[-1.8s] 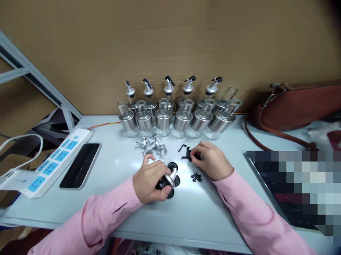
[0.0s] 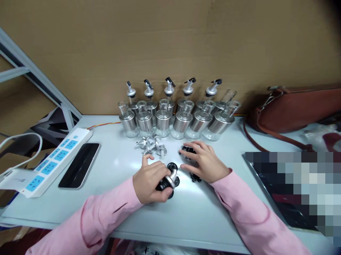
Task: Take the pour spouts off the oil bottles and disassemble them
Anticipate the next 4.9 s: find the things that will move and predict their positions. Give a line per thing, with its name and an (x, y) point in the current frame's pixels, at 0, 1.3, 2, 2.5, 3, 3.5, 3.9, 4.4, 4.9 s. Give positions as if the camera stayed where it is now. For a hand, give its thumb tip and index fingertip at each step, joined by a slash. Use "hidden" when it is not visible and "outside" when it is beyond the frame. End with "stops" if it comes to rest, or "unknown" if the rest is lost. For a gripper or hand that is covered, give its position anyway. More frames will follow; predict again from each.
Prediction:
silver pour spout body: (170, 179) (171, 179) (171, 179) (171, 179) (171, 180) (172, 178) (174, 180) (178, 187) (179, 188)
black ribbed stopper: (161, 186) (161, 186) (161, 186) (161, 185) (161, 186) (162, 184) (165, 182) (168, 188) (169, 191)
left hand: (171, 185)/(169, 180) (171, 185)/(169, 180) (171, 185)/(168, 180) (171, 185)/(168, 180) (171, 185)/(169, 179) (172, 184)/(169, 179) (167, 192)/(171, 178) (170, 206)/(174, 184) (178, 210)/(178, 185)
right hand: (182, 164)/(179, 151) (187, 159)/(183, 151) (188, 160)/(188, 157) (186, 161)/(184, 157) (199, 161)/(192, 147) (196, 154)/(192, 144) (183, 170)/(176, 171) (182, 173)/(179, 181) (182, 173)/(187, 181)

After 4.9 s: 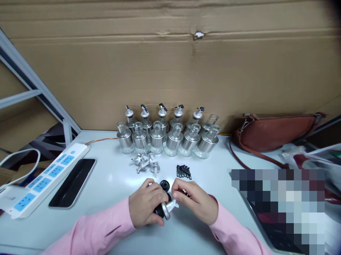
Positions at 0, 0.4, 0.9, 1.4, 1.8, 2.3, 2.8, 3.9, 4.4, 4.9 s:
silver pour spout body: (169, 208) (171, 206) (168, 196) (167, 192) (169, 200) (167, 196) (166, 189) (160, 199) hidden hidden
black ribbed stopper: (159, 210) (162, 209) (158, 200) (159, 201) (161, 207) (161, 201) (156, 193) hidden hidden hidden
left hand: (166, 230)/(168, 204) (167, 229)/(168, 202) (165, 206)/(168, 190) (164, 208)/(168, 189) (168, 216)/(170, 198) (168, 208)/(169, 192) (162, 199)/(169, 195) (162, 200)/(166, 198) (161, 203)/(165, 207) (161, 204)/(163, 208)
right hand: (171, 192)/(177, 200) (175, 188)/(182, 201) (176, 188)/(176, 195) (175, 187)/(171, 188) (178, 188)/(176, 194) (176, 185)/(177, 195) (176, 185)/(172, 190) (165, 199)/(165, 201) (163, 203)/(162, 202) (162, 203)/(160, 205)

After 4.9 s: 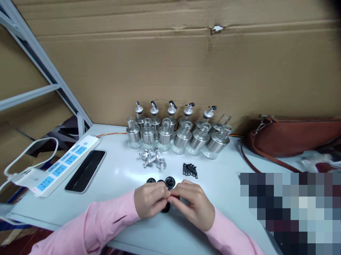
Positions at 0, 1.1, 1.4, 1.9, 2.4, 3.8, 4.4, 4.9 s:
silver pour spout body: hidden (165, 200) (165, 201) (166, 203) (166, 201) (163, 194) (157, 184) (156, 188)
small black spout cap: hidden hidden hidden hidden hidden (172, 193) (190, 175) (192, 186)
left hand: (168, 198)/(169, 202) (171, 199)/(171, 198) (170, 200)/(172, 198) (169, 200)/(172, 201) (173, 209)/(170, 197) (168, 192)/(165, 195) (162, 184)/(162, 184) (160, 189)/(161, 187)
right hand: (169, 197)/(166, 199) (168, 198)/(169, 201) (167, 200)/(170, 202) (167, 202)/(170, 205) (168, 197)/(173, 209) (173, 195)/(172, 200) (195, 176)/(190, 177) (194, 183)/(194, 191)

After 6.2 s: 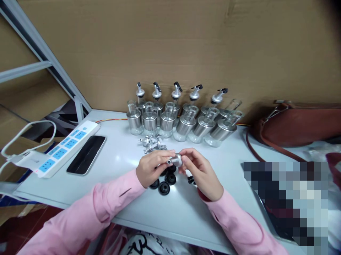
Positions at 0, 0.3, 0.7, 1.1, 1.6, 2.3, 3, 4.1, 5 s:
silver pour spout body: (175, 161) (172, 159) (175, 163) (174, 173) (171, 173) (168, 168) (169, 163) (144, 140) (150, 142)
black ribbed stopper: hidden hidden hidden (180, 174) (178, 174) (177, 172) (178, 165) (185, 159) (163, 177)
left hand: (170, 163)/(173, 163) (173, 163)/(178, 152) (176, 165)/(182, 157) (179, 177)/(180, 162) (180, 184)/(175, 165) (177, 178)/(174, 167) (177, 171)/(175, 157) (151, 143)/(149, 134) (157, 155)/(158, 138)
right hand: (182, 155)/(180, 156) (177, 156)/(179, 155) (179, 160)/(176, 158) (176, 169)/(175, 177) (174, 171)/(178, 184) (174, 174)/(174, 170) (181, 163)/(183, 158) (189, 164)/(185, 157) (171, 178)/(164, 174)

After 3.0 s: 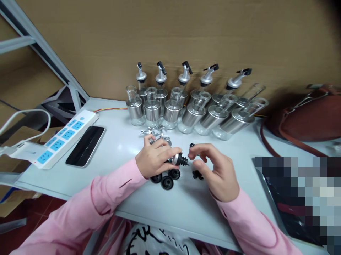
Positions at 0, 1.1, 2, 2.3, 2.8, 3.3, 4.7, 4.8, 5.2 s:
silver pour spout body: (174, 159) (145, 132) (152, 135) (154, 136) hidden hidden hidden hidden hidden
black ribbed stopper: (183, 160) (191, 155) (166, 172) stops
glass oil bottle with steel sleeve: (143, 96) (143, 96) (143, 96) (143, 96) (142, 97) (133, 68) (196, 147) (172, 119) (114, 99)
silver pour spout with black stopper: (141, 74) (141, 74) (141, 74) (141, 74) (139, 75) (106, 27) (164, 124) (110, 86) (88, 75)
black spout lever: (140, 66) (140, 66) (140, 66) (140, 66) (138, 67) (93, 11) (148, 109) hidden (73, 62)
left hand: (183, 168)/(180, 152) (153, 136)/(151, 126) (159, 148)/(161, 130) (160, 145)/(158, 125) (144, 85)/(140, 75) (126, 41)/(110, 26) (208, 127)/(180, 128) (174, 95)/(144, 101) (115, 80)/(102, 81)
right hand: (188, 160)/(190, 154) (196, 160)/(192, 153) (175, 175)/(167, 170) (199, 157)/(197, 147) (233, 136)/(233, 130) (247, 143)/(246, 134) (198, 166)/(216, 131) (207, 160)/(227, 129) (215, 155)/(233, 129)

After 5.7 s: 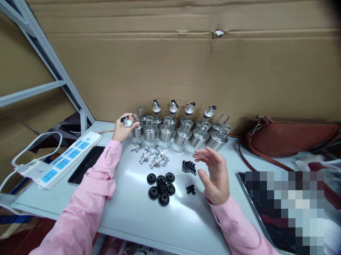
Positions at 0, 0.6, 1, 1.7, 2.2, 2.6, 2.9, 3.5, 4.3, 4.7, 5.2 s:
silver pour spout with black stopper: (128, 122) (133, 147) (144, 154) (138, 152) (149, 160) (152, 162) (169, 178) (170, 185) (165, 180) stops
black spout lever: (124, 119) (130, 143) (140, 149) (133, 147) (147, 161) (155, 157) (174, 170) (177, 180) (200, 166) (198, 168) (197, 168)
left hand: (140, 122)/(133, 123) (141, 148)/(137, 150) (154, 157)/(150, 155) (151, 151)/(150, 151) (156, 160)/(156, 157) (157, 162)/(153, 156) (176, 187)/(169, 178) (176, 191)/(170, 190) (172, 183)/(165, 184) (173, 185)/(168, 179) (168, 178)/(173, 174)
right hand: (199, 169)/(207, 149) (201, 170)/(207, 152) (192, 169)/(188, 160) (194, 168)/(190, 160) (193, 169)/(190, 161) (192, 169)/(189, 162) (177, 183)/(178, 167) (177, 186)/(177, 180) (205, 165)/(206, 171) (200, 168)/(201, 173) (198, 170)/(197, 167)

